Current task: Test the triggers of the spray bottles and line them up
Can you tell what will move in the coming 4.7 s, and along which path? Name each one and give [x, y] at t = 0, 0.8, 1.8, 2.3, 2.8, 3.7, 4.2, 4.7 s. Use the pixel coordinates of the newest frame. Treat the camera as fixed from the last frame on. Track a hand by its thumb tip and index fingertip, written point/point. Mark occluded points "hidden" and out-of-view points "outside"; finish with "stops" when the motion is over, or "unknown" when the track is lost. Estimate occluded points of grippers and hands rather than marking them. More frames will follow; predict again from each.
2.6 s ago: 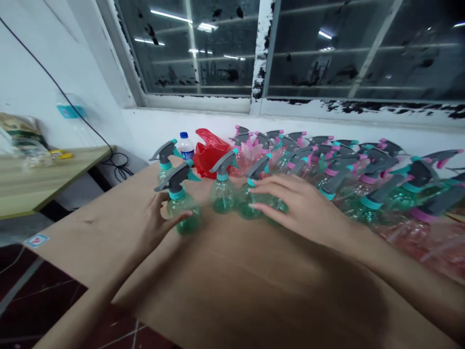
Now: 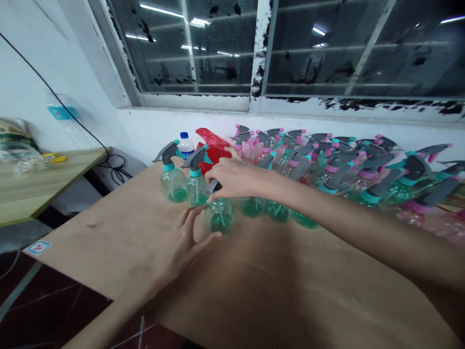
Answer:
green spray bottle with grey trigger head: [218, 207] [292, 246] [322, 254] [324, 241] [319, 235] stops
left hand: [216, 232]/[207, 207] [291, 271]/[269, 234] [372, 259]/[351, 211] [341, 224]/[348, 206] [334, 219]/[338, 206] [328, 219]/[343, 207] [330, 218]/[339, 203] [330, 218]/[338, 203]
right hand: [210, 201]/[212, 190] [294, 251]/[285, 213] [321, 297]/[308, 234] [326, 284]/[315, 234] [343, 270]/[331, 244] stops

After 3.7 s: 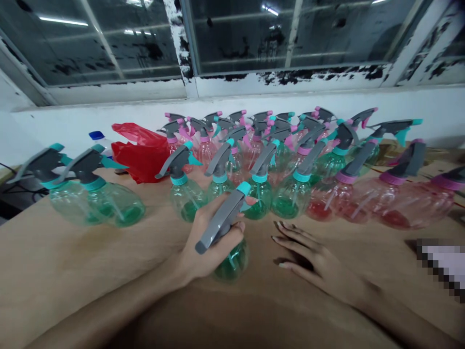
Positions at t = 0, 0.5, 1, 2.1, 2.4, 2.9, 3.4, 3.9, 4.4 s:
left hand: [242, 225]/[257, 207] [245, 224]/[256, 201] [245, 222]/[255, 201] [242, 224]/[252, 212] [242, 223]/[252, 205] [242, 223]/[253, 205] [242, 224]/[253, 205] [241, 225]/[251, 212] [241, 230]/[248, 227]

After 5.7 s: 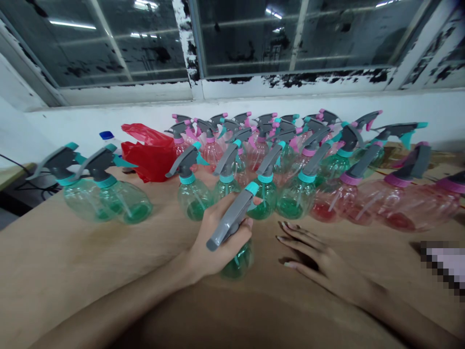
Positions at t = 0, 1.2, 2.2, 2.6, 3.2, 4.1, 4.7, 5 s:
green spray bottle with grey trigger head: [235, 243] [233, 246] [235, 243] [235, 243] [235, 244] [236, 244] [241, 247] [240, 251]
left hand: [248, 221]/[257, 214] [247, 222]/[253, 220] [248, 220]/[258, 208] [249, 220]/[260, 205] [244, 223]/[256, 208] [250, 220]/[258, 205] [267, 234]/[255, 208] [261, 255]/[240, 202]

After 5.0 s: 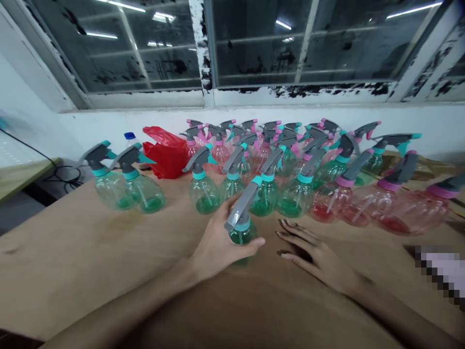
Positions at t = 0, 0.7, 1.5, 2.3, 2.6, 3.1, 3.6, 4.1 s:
green spray bottle with grey trigger head: [242, 236] [161, 217] [169, 192] [171, 183] stops
green spray bottle with grey trigger head: [203, 186] [203, 186] [201, 190] [191, 201] [186, 231] [201, 285] [235, 248] [246, 232]
left hand: [260, 240]/[244, 195] [167, 226]/[158, 209] [174, 196]/[164, 180] [162, 198]/[155, 177] [158, 239]/[161, 201] [228, 277]/[231, 265] [246, 235]/[259, 224] [262, 215]/[272, 205]
right hand: [288, 256]/[278, 233] [252, 230]/[242, 208] [201, 161]/[194, 165] [187, 174]/[181, 180] [180, 202]/[177, 212] [192, 267]/[189, 274] [311, 245]/[295, 211] [290, 253]/[281, 231]

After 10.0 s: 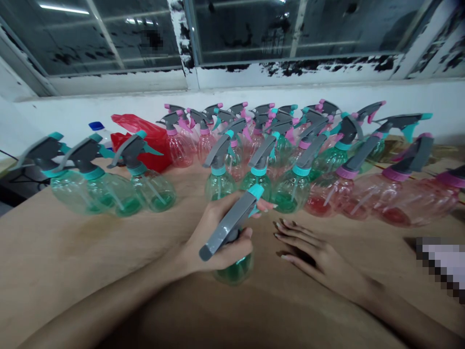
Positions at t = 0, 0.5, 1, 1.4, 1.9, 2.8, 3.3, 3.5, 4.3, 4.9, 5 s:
left hand: [247, 235]/[272, 211] [252, 230]/[268, 216] [254, 228]/[266, 220] [257, 227]/[270, 203] [257, 229]/[271, 207] [254, 228]/[262, 226] [256, 226]/[269, 208] [258, 230]/[272, 210] [259, 230]/[272, 210] [256, 229]/[268, 220] [257, 229]/[263, 229]

